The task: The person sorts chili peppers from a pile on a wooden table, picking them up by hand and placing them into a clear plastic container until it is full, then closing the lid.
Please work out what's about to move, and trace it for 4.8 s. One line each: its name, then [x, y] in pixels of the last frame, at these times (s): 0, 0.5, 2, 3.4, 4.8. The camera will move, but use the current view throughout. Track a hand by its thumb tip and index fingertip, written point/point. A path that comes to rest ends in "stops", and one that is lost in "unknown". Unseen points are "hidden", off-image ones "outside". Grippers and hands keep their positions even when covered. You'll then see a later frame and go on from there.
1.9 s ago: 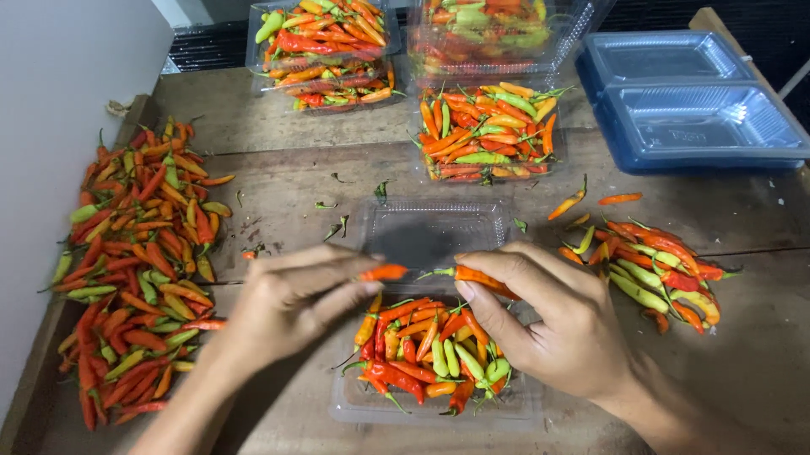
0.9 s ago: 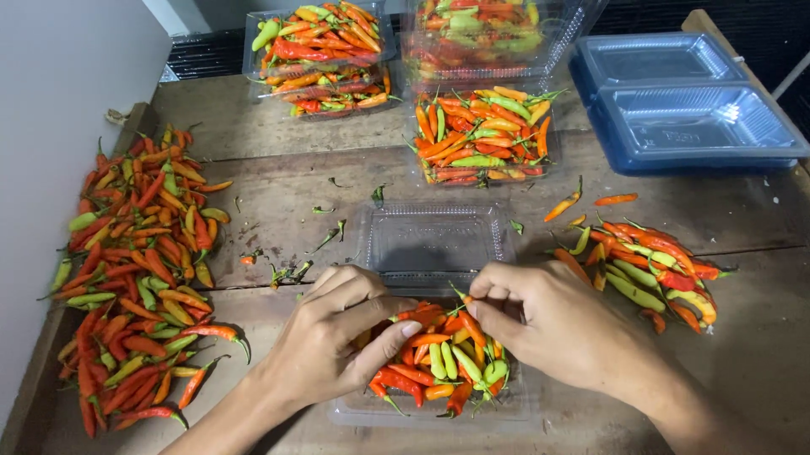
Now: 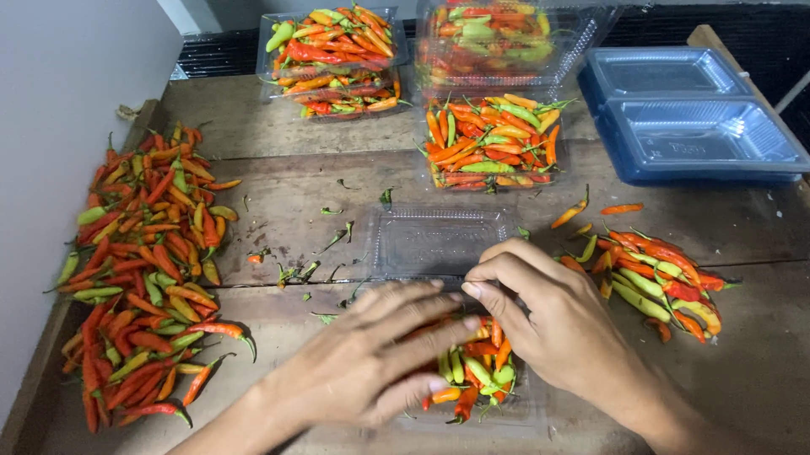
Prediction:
handful of mixed chili peppers: hidden hidden [166, 245] [289, 257] [403, 280]
left hand: [444, 386]/[474, 325] [198, 345]/[226, 289] [157, 261]/[150, 258] [240, 215]/[296, 226] [390, 273]/[416, 283]
right hand: [475, 289]/[474, 288] [478, 288]/[486, 286] [463, 297]/[470, 303] [445, 336]/[428, 335] [436, 348]/[466, 350]

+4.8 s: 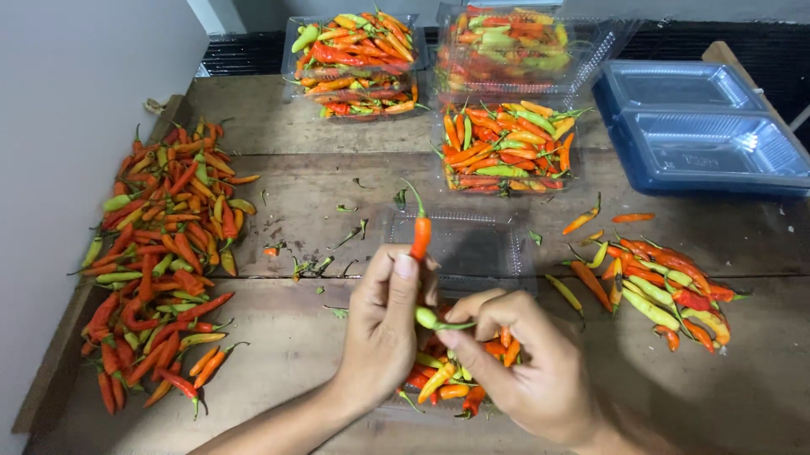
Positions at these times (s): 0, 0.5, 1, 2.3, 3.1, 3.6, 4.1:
handful of mixed chili peppers: [421, 272] [409, 283] [409, 288] [396, 282] [397, 275] [394, 292] [394, 306]
left hand: [409, 264]/[434, 275] [393, 253]/[423, 279] [386, 256]/[423, 274] [359, 251]/[396, 263] [400, 255]/[413, 282] [405, 238]/[423, 307] [354, 214]/[430, 248]
right hand: [451, 339]/[481, 341] [444, 347]/[432, 311] [428, 342]/[433, 319] [482, 291]/[480, 268] [496, 278]/[505, 285] [465, 297]/[458, 274] [462, 307]/[455, 267]

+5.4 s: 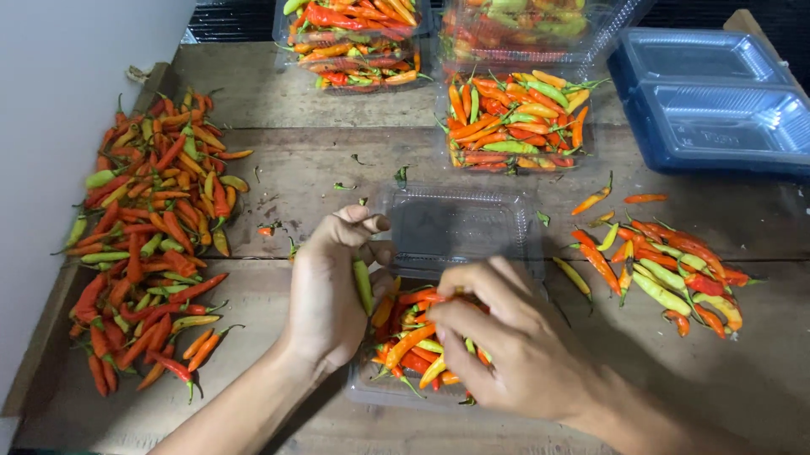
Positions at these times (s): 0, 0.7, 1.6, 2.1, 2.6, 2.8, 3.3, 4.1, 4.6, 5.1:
small bunch of orange chili peppers: hidden hidden hidden hidden hidden hidden hidden [150, 181] [429, 260] [427, 281]
left hand: [362, 243]/[361, 213] [409, 288]/[447, 233] [401, 258]/[380, 253] [156, 244]/[133, 210] [187, 218]/[184, 187] [200, 227]/[198, 197] [160, 223]/[191, 203] [143, 172]/[130, 161] [423, 247]/[432, 242] [421, 258]/[430, 245]
right hand: [440, 324]/[440, 322] [452, 326]/[451, 309] [416, 358]/[417, 325] [445, 355]/[440, 324] [455, 329]/[451, 317] [455, 325]/[451, 312] [460, 327]/[456, 310] [459, 325]/[458, 319] [515, 281]/[463, 224] [508, 253]/[493, 259]

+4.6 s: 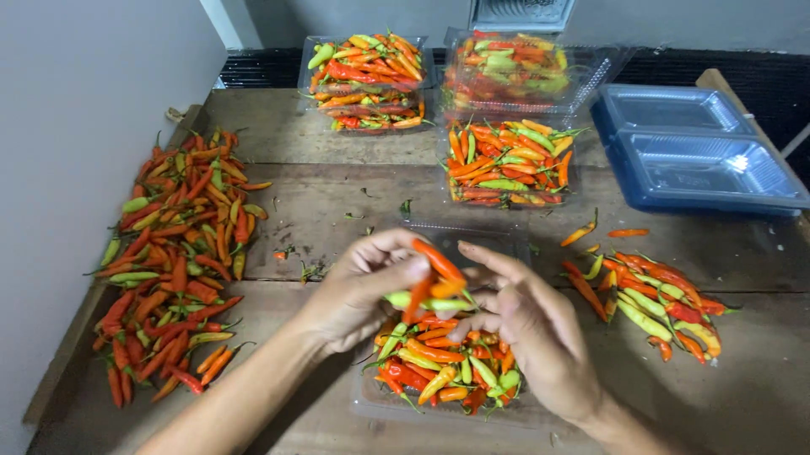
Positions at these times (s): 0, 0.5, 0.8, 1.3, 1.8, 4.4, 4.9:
small bunch of orange chili peppers: [433, 281] [430, 301] [400, 281] [441, 309] [444, 324] [427, 309] [428, 307]
long pale green chili pepper: [424, 302] [420, 307] [396, 292] [424, 314] [447, 409] hidden hidden
left hand: [428, 269]/[435, 265] [426, 280]/[433, 269] [395, 260]/[406, 252] [434, 288]/[431, 276] [446, 301]/[447, 277] [425, 280]/[428, 247] [426, 279]/[430, 245]
right hand: [505, 297]/[463, 250] [501, 276]/[489, 282] [497, 325]/[523, 342] [474, 313]/[449, 284] [505, 295]/[498, 294] unknown

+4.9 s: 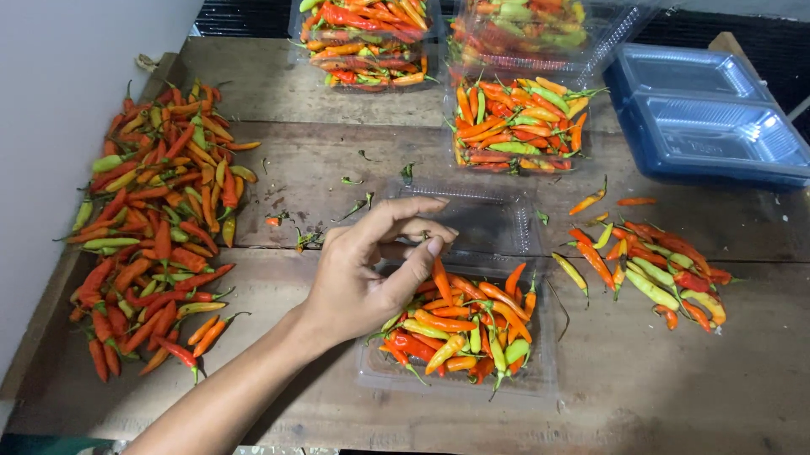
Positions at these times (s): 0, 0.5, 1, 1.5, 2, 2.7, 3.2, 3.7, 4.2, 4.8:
long pale green chili pepper: hidden hidden [453, 259] [443, 287] hidden hidden hidden hidden hidden hidden
few orange and yellow chili peppers: hidden hidden hidden hidden [425, 305] [416, 254] [220, 186] [224, 224] stops
left hand: [437, 245]/[442, 208] [440, 285]/[425, 264] [406, 322]/[414, 302] [408, 334]/[423, 307] [428, 329]/[463, 282] [424, 267]/[405, 263] [228, 198]/[195, 210] [377, 321]/[392, 235] [407, 319]/[430, 279] [424, 314]/[433, 281]

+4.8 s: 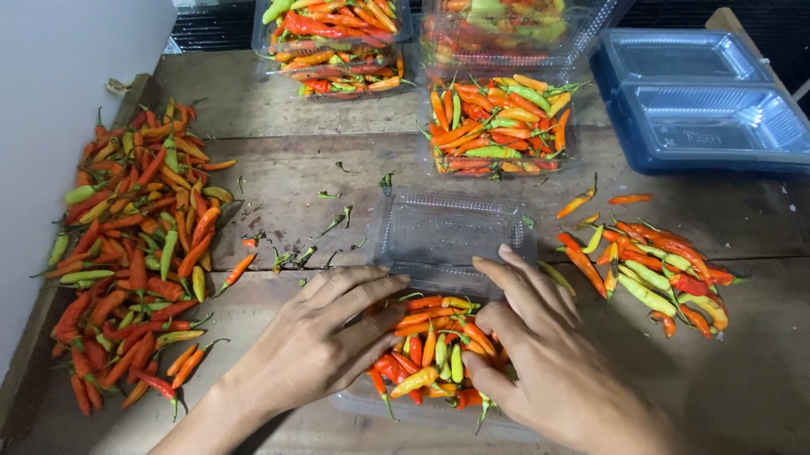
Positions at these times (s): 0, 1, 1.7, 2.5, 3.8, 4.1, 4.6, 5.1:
clear plastic clamshell container: [445, 312] [445, 312] [445, 312] [445, 312] [445, 312] [447, 311] [437, 335] [463, 304]
pair of orange chili peppers: [487, 348] [284, 263] [249, 306] stops
left hand: [396, 340]/[406, 304] [168, 225]/[161, 208] [417, 401]/[452, 339] [454, 398]/[455, 298] [359, 280]/[342, 236] [364, 291]/[375, 290] [351, 326]/[366, 322] [358, 283]/[375, 272]
right hand: [469, 359]/[490, 335] [276, 281]/[308, 276] [517, 322]/[509, 259] [496, 378]/[483, 301] [520, 325]/[548, 258] [529, 297]/[526, 272] [517, 323]/[508, 311] [558, 295]/[547, 277]

